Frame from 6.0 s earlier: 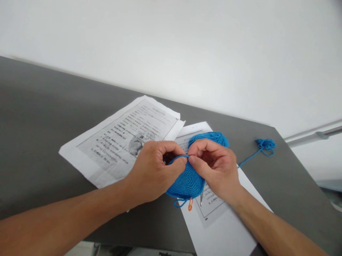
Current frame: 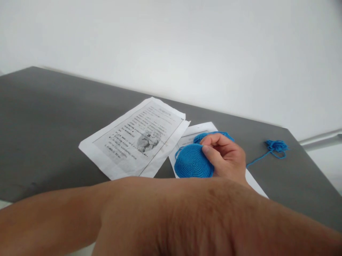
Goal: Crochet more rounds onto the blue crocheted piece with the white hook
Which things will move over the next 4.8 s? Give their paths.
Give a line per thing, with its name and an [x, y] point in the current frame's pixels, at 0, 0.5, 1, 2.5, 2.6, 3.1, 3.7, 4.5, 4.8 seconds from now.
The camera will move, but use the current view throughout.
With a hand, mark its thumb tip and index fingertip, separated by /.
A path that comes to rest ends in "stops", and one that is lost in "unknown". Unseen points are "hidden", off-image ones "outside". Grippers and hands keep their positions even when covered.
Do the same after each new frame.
blue crocheted piece: [193, 163] [189, 153] [195, 167] [191, 173] [191, 173] [191, 174] [191, 176] stops
right hand: [201, 145]/[204, 150] [201, 144]/[204, 148] [202, 147]/[204, 150] [198, 153]/[203, 156] [198, 154]/[202, 156] stops

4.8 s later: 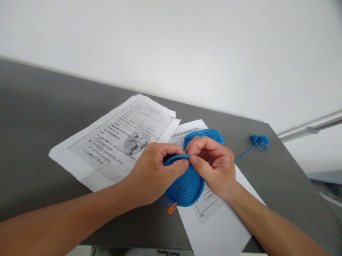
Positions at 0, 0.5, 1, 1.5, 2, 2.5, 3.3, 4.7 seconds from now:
left hand: [187, 161]/[187, 171] [188, 160]/[186, 171] [186, 160]/[186, 170] [182, 157]/[185, 168] [181, 157]/[183, 168] [182, 159]/[183, 170] [183, 161]/[184, 171] [182, 162]/[182, 172]

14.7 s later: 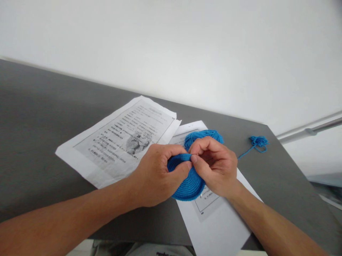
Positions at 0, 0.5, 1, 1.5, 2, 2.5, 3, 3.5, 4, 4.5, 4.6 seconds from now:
left hand: [189, 163]/[184, 174] [188, 161]/[184, 173] [188, 164]/[184, 174] [189, 162]/[189, 170] [188, 163]/[189, 170] [190, 162]/[190, 168] stops

